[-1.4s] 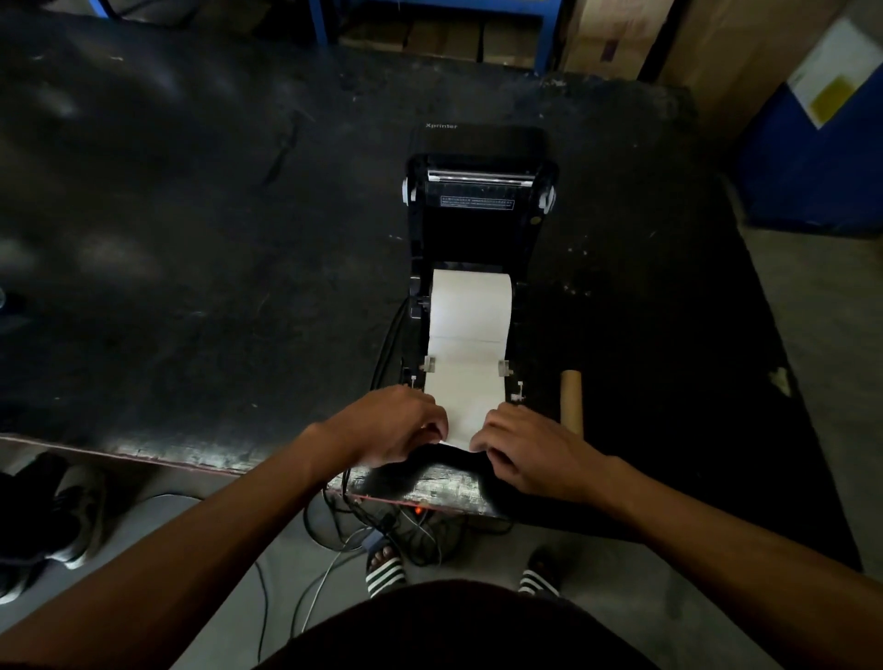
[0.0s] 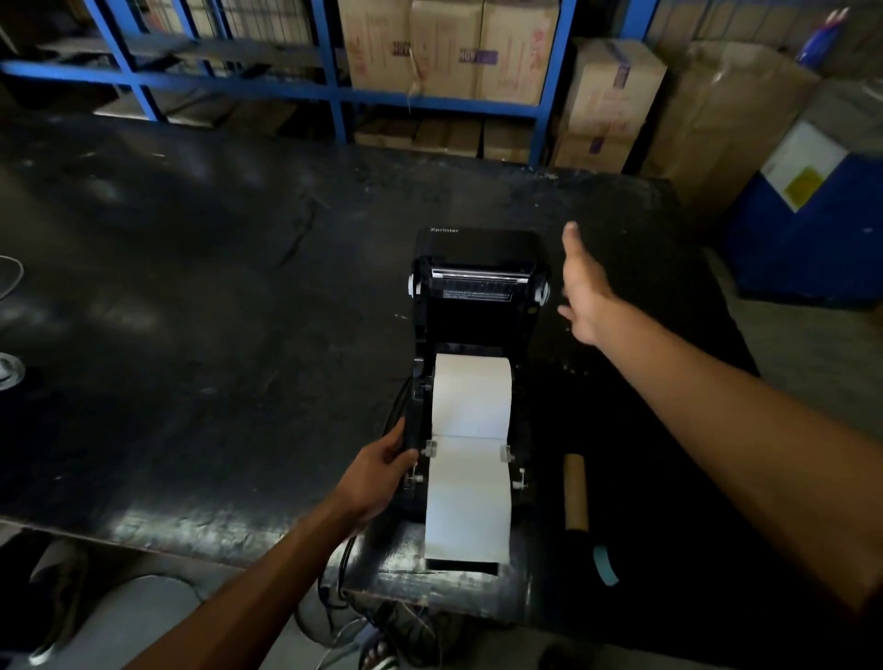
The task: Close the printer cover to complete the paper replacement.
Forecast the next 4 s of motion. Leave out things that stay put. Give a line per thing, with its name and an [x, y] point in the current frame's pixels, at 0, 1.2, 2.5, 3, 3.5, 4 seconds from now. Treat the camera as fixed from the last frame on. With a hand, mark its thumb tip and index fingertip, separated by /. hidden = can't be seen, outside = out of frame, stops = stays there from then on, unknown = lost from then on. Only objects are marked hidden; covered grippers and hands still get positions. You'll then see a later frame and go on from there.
black printer cover: [479, 286] [473, 404] stops
left hand: [412, 456]/[402, 420] [403, 437]/[430, 452] [404, 444]/[420, 453] [398, 447]/[413, 447] [405, 451]/[424, 454] [405, 454]/[428, 455]
right hand: [563, 226]/[564, 250] [531, 459]/[549, 419] [521, 474]/[517, 447] [525, 474]/[522, 450] stops

